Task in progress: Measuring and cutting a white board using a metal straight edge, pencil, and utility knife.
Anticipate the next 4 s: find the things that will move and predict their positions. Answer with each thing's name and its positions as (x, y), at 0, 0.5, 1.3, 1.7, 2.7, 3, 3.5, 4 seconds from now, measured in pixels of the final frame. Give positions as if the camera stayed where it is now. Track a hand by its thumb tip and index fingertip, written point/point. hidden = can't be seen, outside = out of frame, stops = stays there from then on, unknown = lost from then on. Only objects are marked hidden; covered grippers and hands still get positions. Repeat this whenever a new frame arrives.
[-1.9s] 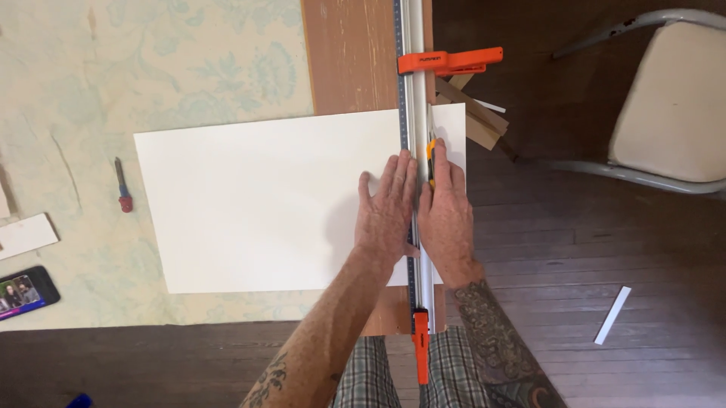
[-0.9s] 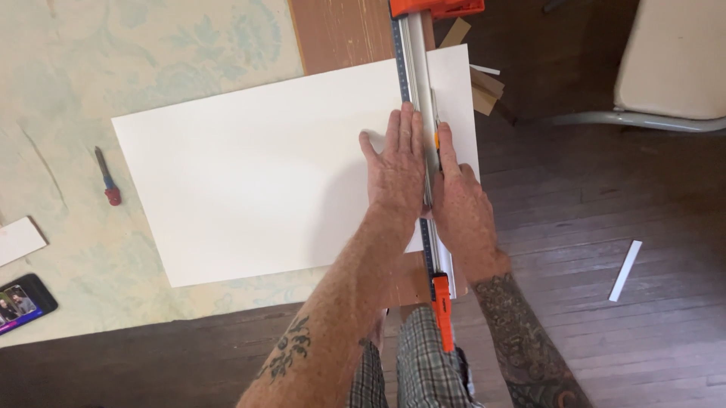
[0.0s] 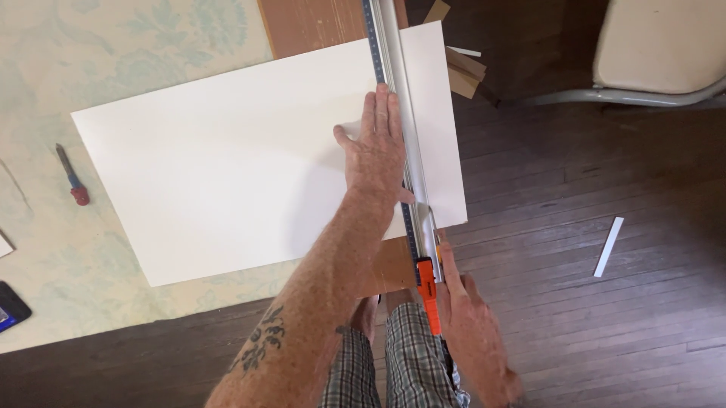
yellow and black utility knife: (440, 255) (462, 280) (408, 82) (415, 122) (443, 273) (460, 294) (414, 89) (409, 89)
right hand: (438, 291)/(447, 245) (452, 299)/(470, 253) (410, 112)/(410, 57) (419, 153)/(419, 99) (443, 300)/(451, 254) (455, 314)/(464, 269) (413, 117)/(415, 61) (411, 118)/(410, 64)

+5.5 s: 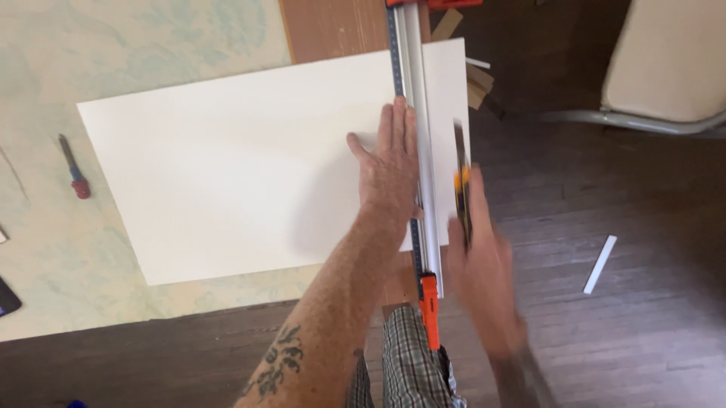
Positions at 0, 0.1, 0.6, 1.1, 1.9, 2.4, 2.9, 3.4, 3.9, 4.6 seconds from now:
yellow and black utility knife: (463, 193) (446, 136) (428, 99) (427, 106) (432, 137) (434, 168) (440, 248) (464, 306) (434, 91) (430, 121)
right hand: (453, 225)/(472, 171) (442, 167)/(454, 111) (428, 129)/(433, 74) (428, 139)/(431, 82) (433, 170)/(435, 115) (435, 201)/(439, 149) (440, 281)/(448, 234) (461, 324)/(473, 273) (432, 120)/(440, 62) (431, 152)/(433, 96)

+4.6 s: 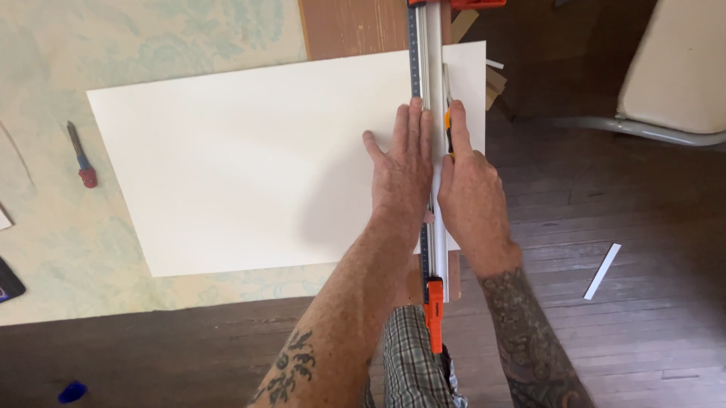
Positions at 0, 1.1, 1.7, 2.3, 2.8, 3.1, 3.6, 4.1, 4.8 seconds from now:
yellow and black utility knife: (448, 128) (460, 317) (452, 104) (445, 116) (450, 193) (453, 258) (486, 253) (448, 106) (445, 166)
left hand: (421, 227)/(427, 120) (430, 226)/(425, 115) (426, 227)/(425, 120) (423, 227)/(427, 121) (422, 223)/(425, 118) (422, 212)/(424, 115) (430, 224)/(426, 114) (424, 226)/(425, 119) (420, 224)/(425, 117)
right hand: (447, 159)/(452, 102) (456, 346)/(467, 298) (449, 133)/(460, 74) (445, 143)/(450, 84) (448, 227)/(450, 172) (448, 290)/(460, 243) (477, 282)/(496, 230) (446, 135)/(455, 77) (445, 197)/(450, 142)

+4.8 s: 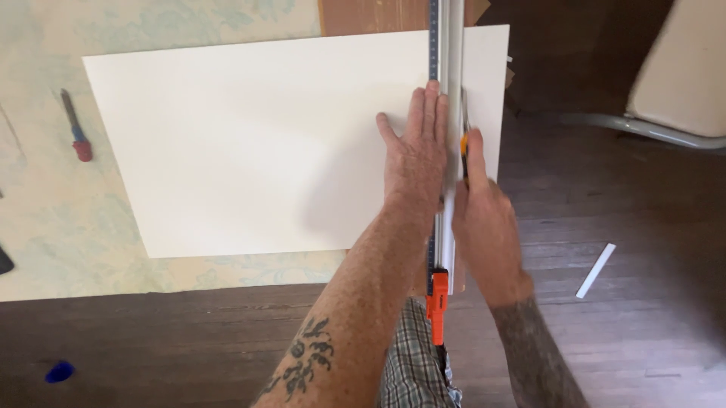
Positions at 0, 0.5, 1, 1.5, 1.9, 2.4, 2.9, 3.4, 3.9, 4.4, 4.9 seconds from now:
yellow and black utility knife: (464, 154) (458, 265) (486, 216) (468, 92) (465, 116) (464, 235) (485, 285) (471, 89) (466, 99) (462, 219) (475, 304)
left hand: (430, 214)/(443, 103) (427, 201)/(441, 100) (439, 214)/(443, 98) (430, 214)/(440, 104) (427, 213)/(441, 103) (445, 201)/(444, 97) (440, 216)/(444, 99) (434, 207)/(445, 98) (434, 201)/(444, 98) (436, 213)/(442, 98) (440, 216)/(444, 99)
right hand: (462, 186)/(471, 129) (452, 297)/(468, 252) (478, 245)/(501, 191) (464, 120)/(477, 58) (461, 148)/(469, 86) (456, 260)/(470, 214) (476, 309)/(494, 257) (468, 116)/(485, 53) (465, 134)/(476, 74) (456, 249)/(471, 200) (472, 338)/(481, 287)

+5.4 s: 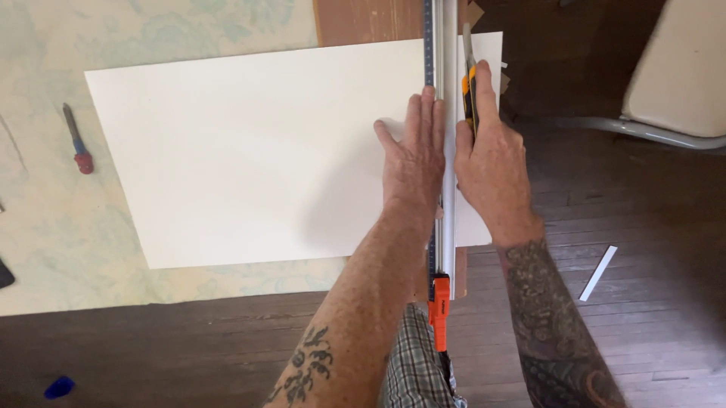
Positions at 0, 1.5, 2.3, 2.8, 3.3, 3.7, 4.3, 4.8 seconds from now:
yellow and black utility knife: (468, 95) (468, 322) (467, 93) (461, 104) (464, 186) (461, 277) (500, 297) (301, 316)
left hand: (433, 214)/(441, 106) (438, 221)/(441, 106) (429, 225)/(438, 110) (429, 222)/(438, 109) (430, 219)/(440, 108) (434, 217)/(438, 104) (439, 211)/(430, 120) (297, 297)/(314, 301)
right hand: (465, 125)/(482, 63) (464, 352)/(478, 301) (464, 123)/(477, 59) (458, 137)/(464, 72) (456, 220)/(463, 161) (456, 305)/(473, 259) (456, 308)/(475, 280) (330, 345)/(331, 298)

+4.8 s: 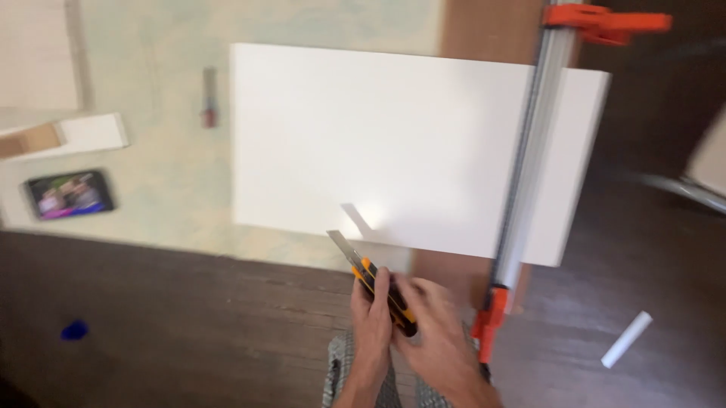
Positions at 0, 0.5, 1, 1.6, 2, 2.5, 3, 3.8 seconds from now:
yellow and black utility knife: (378, 288) (212, 214) (224, 226) stops
orange spring clamp: (490, 322) (494, 318) (492, 306) (481, 364) (563, 268) (559, 182) (560, 165) (547, 176)
orange spring clamp: (604, 23) (604, 23) (604, 23) (604, 23) (604, 23) (617, 24) (592, 31) (686, 29)
long metal straight edge: (534, 142) (534, 142) (534, 142) (534, 142) (534, 142) (534, 142) (534, 142) (568, 0)
left hand: (381, 268)/(392, 277) (236, 219)/(201, 218) (511, 267)/(524, 215) (511, 270)/(525, 203) (579, 283)/(553, 256) (554, 198)/(534, 181) (548, 172)/(528, 161) (547, 195)/(515, 177)
right hand: (399, 322)/(407, 278) (469, 332)/(477, 328) (470, 322)/(468, 332) (466, 375)/(469, 379) (540, 303)/(565, 259) (632, 61)/(641, 4) (609, 49)/(623, 49) (668, 62)/(631, 48)

